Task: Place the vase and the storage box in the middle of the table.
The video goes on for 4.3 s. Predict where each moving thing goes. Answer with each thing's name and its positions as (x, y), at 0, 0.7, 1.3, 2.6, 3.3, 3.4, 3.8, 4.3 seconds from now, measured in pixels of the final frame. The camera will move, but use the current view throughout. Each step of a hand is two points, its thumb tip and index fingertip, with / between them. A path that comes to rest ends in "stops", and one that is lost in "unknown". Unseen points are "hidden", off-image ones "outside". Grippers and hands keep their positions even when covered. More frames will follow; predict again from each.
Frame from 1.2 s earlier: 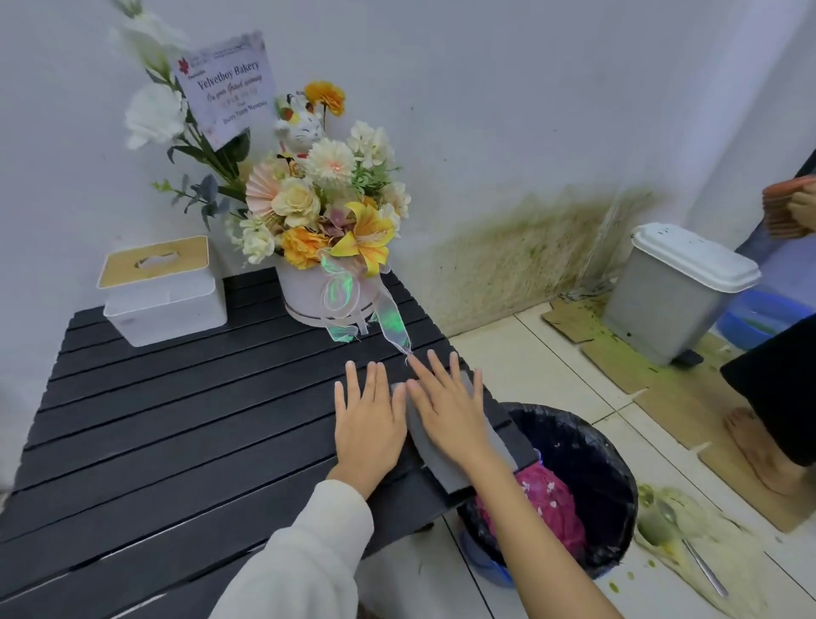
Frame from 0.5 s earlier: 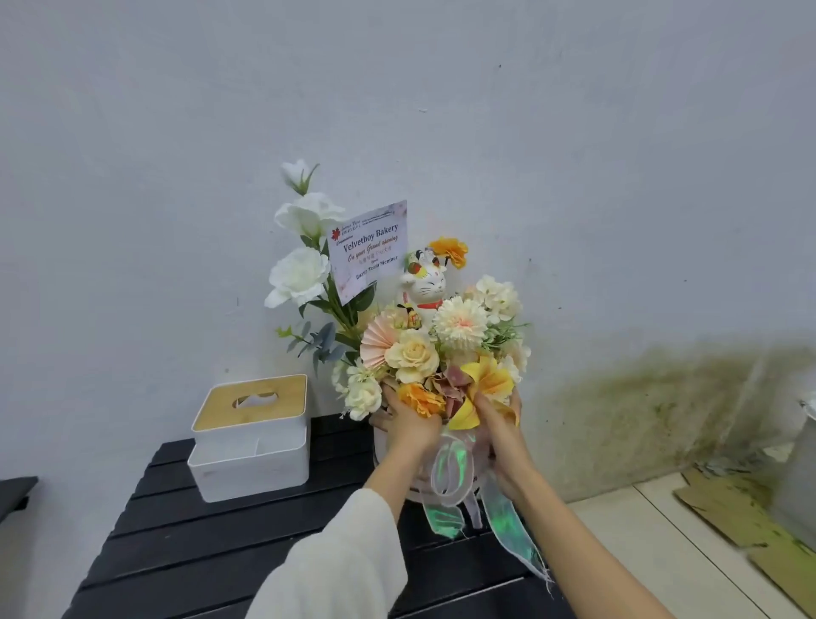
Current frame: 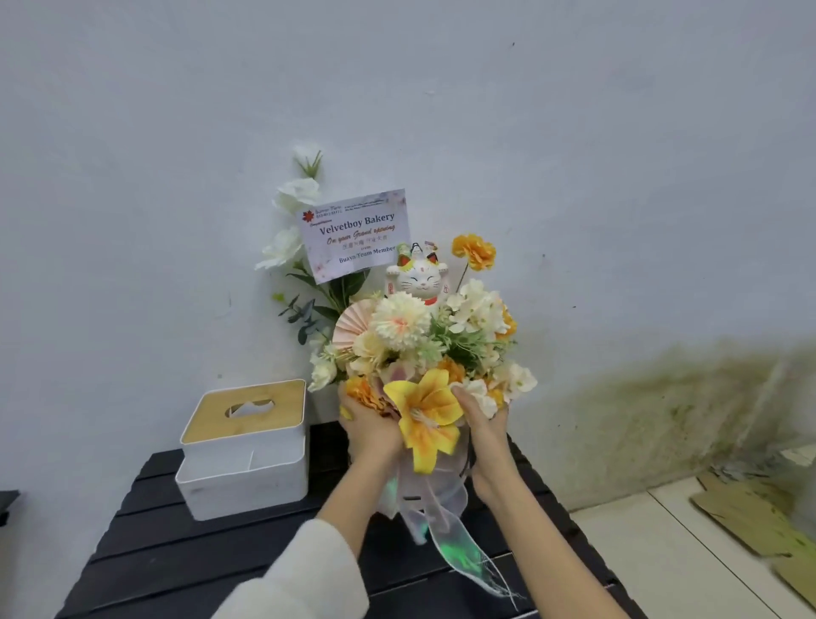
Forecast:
white storage box with wooden lid: (245, 448) (245, 448) (245, 448) (450, 554) (455, 547) stops
left hand: (404, 403)/(345, 379) (400, 395)/(376, 380) (241, 450)/(207, 419) (441, 561)/(397, 505) (420, 429)/(382, 411) (402, 413)/(375, 414) (394, 393)/(395, 399) (394, 382)/(392, 379)
right hand: (446, 393)/(488, 377) (457, 408)/(512, 387) (265, 440)/(294, 391) (500, 563)/(506, 503) (465, 435)/(487, 418) (444, 417)/(475, 412) (440, 413)/(482, 400) (443, 415)/(486, 398)

